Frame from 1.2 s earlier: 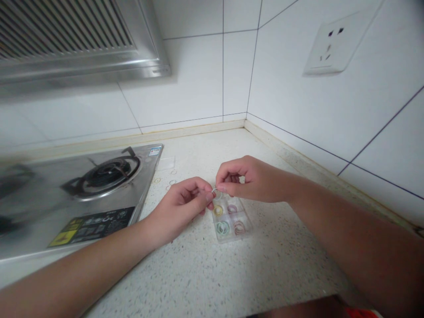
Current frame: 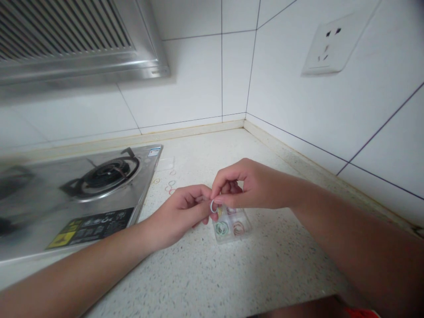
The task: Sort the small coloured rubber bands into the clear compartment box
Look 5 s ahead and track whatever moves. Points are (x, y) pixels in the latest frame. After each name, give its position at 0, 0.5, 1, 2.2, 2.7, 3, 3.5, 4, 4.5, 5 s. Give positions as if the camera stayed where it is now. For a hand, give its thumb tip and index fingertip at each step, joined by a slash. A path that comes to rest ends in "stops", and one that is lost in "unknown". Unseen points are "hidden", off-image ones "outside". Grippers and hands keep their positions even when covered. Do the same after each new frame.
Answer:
pale green rubber band: (213, 207) (214, 196) (239, 182) (226, 175) (227, 178) (226, 177) (227, 181) (231, 208) (223, 225) (224, 230)
left hand: (220, 207)/(217, 213) (214, 197)/(211, 200) (245, 186)/(237, 192) (228, 173)/(220, 180) (230, 179)/(224, 183) (226, 178)/(222, 181) (230, 178)/(226, 185) (234, 204)/(230, 211) (219, 225)/(222, 226) (225, 229)/(227, 229)
right hand: (216, 206)/(214, 203) (221, 193)/(219, 194) (238, 179)/(238, 181) (231, 179)/(231, 180) (233, 180)/(234, 181) (233, 180)/(234, 181) (236, 172)/(239, 178) (235, 179)/(237, 182) (237, 181)/(236, 183) (236, 182)/(241, 185)

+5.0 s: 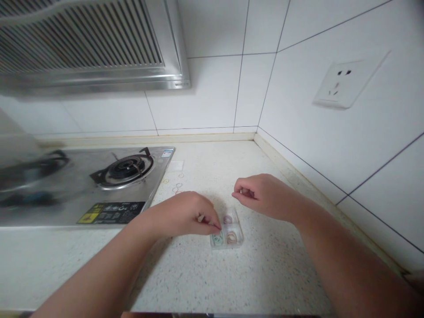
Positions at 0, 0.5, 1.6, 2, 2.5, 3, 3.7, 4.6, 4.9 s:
pink rubber band: (178, 193) (178, 193) (182, 193) (219, 203) (223, 194) (223, 195) (226, 191) stops
left hand: (219, 235)/(220, 236) (188, 180)/(186, 182) (183, 191)/(182, 191) (221, 199)/(218, 201) (227, 190)/(224, 192) (226, 188)/(223, 194) (227, 193)/(225, 194) stops
right hand: (236, 195)/(240, 199) (236, 196)/(238, 199) (237, 196)/(238, 200) (236, 193)/(234, 195) (234, 195)/(228, 189) (232, 195)/(228, 195) (232, 190)/(233, 192) (230, 191)/(233, 196) (231, 192)/(233, 196)

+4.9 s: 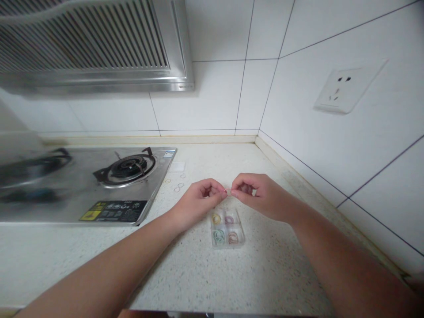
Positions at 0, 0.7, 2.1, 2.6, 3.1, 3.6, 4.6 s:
pink rubber band: (229, 191) (228, 190) (250, 179) (254, 178) (253, 178) (251, 170) (256, 179)
left hand: (229, 193)/(225, 195) (230, 192)/(227, 198) (220, 196)/(220, 201) (220, 198)/(219, 203) (218, 198)/(219, 203) (218, 199)/(218, 204) (219, 205)/(219, 209)
right hand: (233, 192)/(235, 196) (233, 192)/(232, 193) (244, 178)/(243, 181) (247, 174)/(246, 183) (249, 174)/(248, 180) (251, 172)/(253, 174) (251, 176)/(245, 179)

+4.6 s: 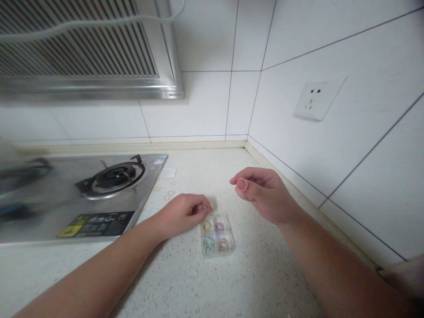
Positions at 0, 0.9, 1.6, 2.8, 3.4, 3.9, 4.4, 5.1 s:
pink rubber band: (242, 184) (233, 187) (244, 188) (227, 190) (219, 203) (218, 225) (219, 225) hidden
left hand: (209, 211)/(210, 215) (209, 211)/(209, 217) (208, 212)/(209, 217) (207, 213)/(208, 218) (204, 211)/(206, 215) (203, 210)/(205, 214) (202, 209)/(205, 212) (171, 176)/(170, 179)
right hand: (237, 182)/(231, 184) (233, 186)/(232, 187) (238, 186)/(235, 187) (229, 198)/(229, 191) (222, 208)/(218, 203) (221, 226)/(214, 225) (223, 221)/(217, 221) (224, 209)/(223, 211)

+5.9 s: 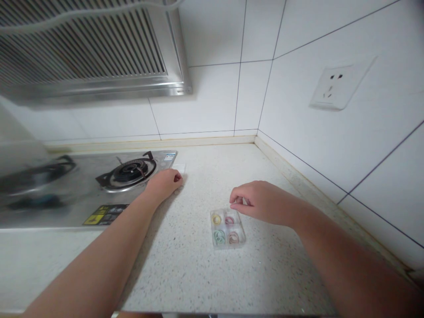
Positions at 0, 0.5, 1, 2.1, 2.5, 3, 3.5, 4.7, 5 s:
yellow rubber band: (181, 185) (207, 188) (220, 192) (223, 194) (224, 194) (224, 193) (223, 194) (223, 199) (223, 192)
left hand: (182, 180)/(180, 182) (209, 183)/(207, 190) (220, 189)/(216, 199) (223, 197)/(220, 204) (222, 194)/(220, 200) stops
right hand: (234, 206)/(234, 207) (233, 201)/(231, 203) (226, 196)/(225, 199) (227, 195)/(229, 200) (226, 201)/(230, 206) (227, 195)/(230, 201) (226, 197)/(229, 203) (226, 203)/(228, 207) (228, 195)/(230, 199)

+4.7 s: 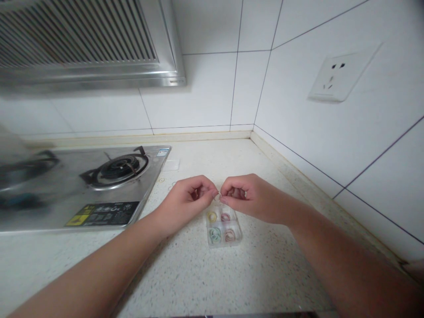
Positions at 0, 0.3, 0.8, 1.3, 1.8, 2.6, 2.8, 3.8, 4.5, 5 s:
right hand: (222, 200)/(224, 204) (224, 191)/(226, 196) (222, 194)/(225, 198) (222, 193)/(226, 197) (224, 192)/(225, 197) (223, 193)/(225, 197) (226, 190)/(227, 193) (226, 191)/(224, 190) (224, 192)/(226, 191) (224, 193)/(225, 191)

